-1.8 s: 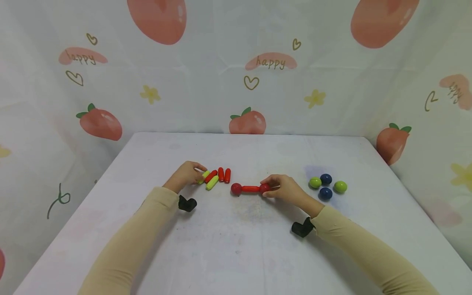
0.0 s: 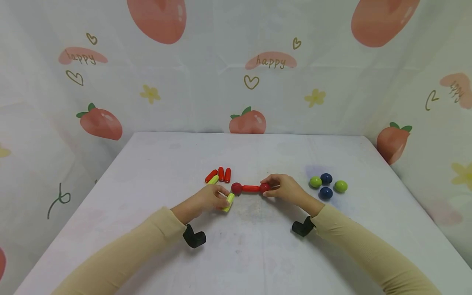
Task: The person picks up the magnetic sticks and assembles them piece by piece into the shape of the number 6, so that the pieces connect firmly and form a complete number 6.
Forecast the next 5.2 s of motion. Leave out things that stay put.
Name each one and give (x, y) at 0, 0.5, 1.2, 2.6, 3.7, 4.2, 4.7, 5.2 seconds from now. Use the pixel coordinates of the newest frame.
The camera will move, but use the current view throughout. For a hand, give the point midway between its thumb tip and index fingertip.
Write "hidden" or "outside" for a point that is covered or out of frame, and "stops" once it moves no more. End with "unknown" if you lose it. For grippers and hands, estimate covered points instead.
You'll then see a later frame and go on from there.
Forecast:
right hand: (260, 190) (260, 191) (261, 190) (260, 191) (269, 183) (292, 172) (314, 172) (320, 180)

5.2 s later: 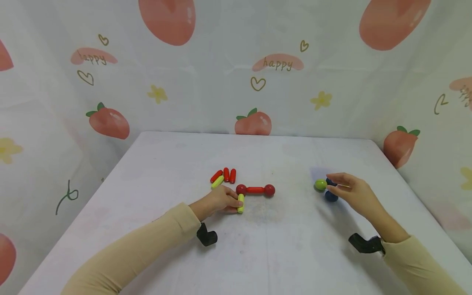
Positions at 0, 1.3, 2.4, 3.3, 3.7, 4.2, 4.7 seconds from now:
blue magnetic ball: (331, 196) (331, 198) (326, 199) (294, 205) (278, 212) (261, 220) (250, 224)
right hand: (326, 182) (326, 197) (319, 201) (288, 206) (272, 214) (255, 222) (245, 227)

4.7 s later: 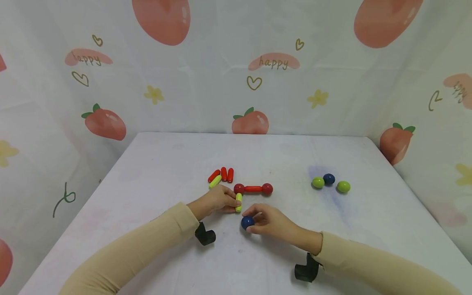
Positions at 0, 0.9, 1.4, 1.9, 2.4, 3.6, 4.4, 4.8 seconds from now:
blue magnetic ball: (248, 223) (240, 217) stops
left hand: (237, 203) (237, 203) (237, 202) (237, 202) (237, 201) (211, 170) (213, 175) (208, 172)
right hand: (243, 226) (237, 219) (236, 218) unknown

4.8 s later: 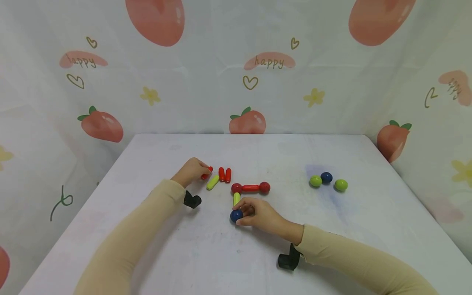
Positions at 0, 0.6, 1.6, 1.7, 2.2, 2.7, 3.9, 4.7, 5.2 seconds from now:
red magnetic stick: (206, 173) (208, 168) (223, 231) (225, 236) (233, 238) (235, 236) (236, 232) stops
left hand: (206, 173) (207, 165) (224, 231) (226, 235) (233, 237) (234, 233) stops
right hand: (233, 218) (233, 218) (232, 215) (232, 215) (233, 215) (233, 215) (233, 215) (262, 190) (305, 169)

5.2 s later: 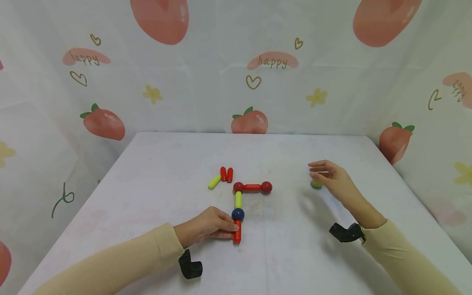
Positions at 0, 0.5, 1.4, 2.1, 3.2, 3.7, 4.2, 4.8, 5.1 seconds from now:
yellow magnetic stick: (238, 200) (238, 200) (238, 200) (238, 198) (241, 190) stops
blue magnetic ball: (237, 215) (237, 215) (237, 215) (238, 213) (241, 203) stops
red magnetic stick: (237, 231) (238, 231) (238, 231) (237, 229) (240, 219) stops
green magnetic ball: (343, 186) (343, 186) (343, 186) (343, 186) (343, 186) (340, 183) (338, 180) (309, 184) (291, 194)
red magnetic ball: (238, 188) (238, 188) (238, 188) (238, 186) (241, 179) stops
left hand: (236, 229) (236, 229) (236, 229) (236, 227) (239, 216) stops
right hand: (308, 170) (336, 165) (340, 184) stops

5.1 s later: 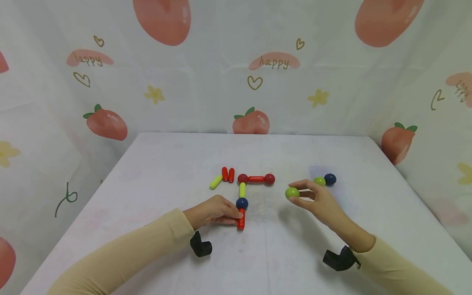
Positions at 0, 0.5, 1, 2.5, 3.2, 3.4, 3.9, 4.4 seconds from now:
green magnetic ball: (292, 194) (264, 217) (249, 233) (241, 236) stops
left hand: (240, 216) (240, 216) (240, 216) (240, 216) (240, 216) (240, 216) (238, 216) (219, 173)
right hand: (288, 194) (259, 219) (245, 236) (239, 238) stops

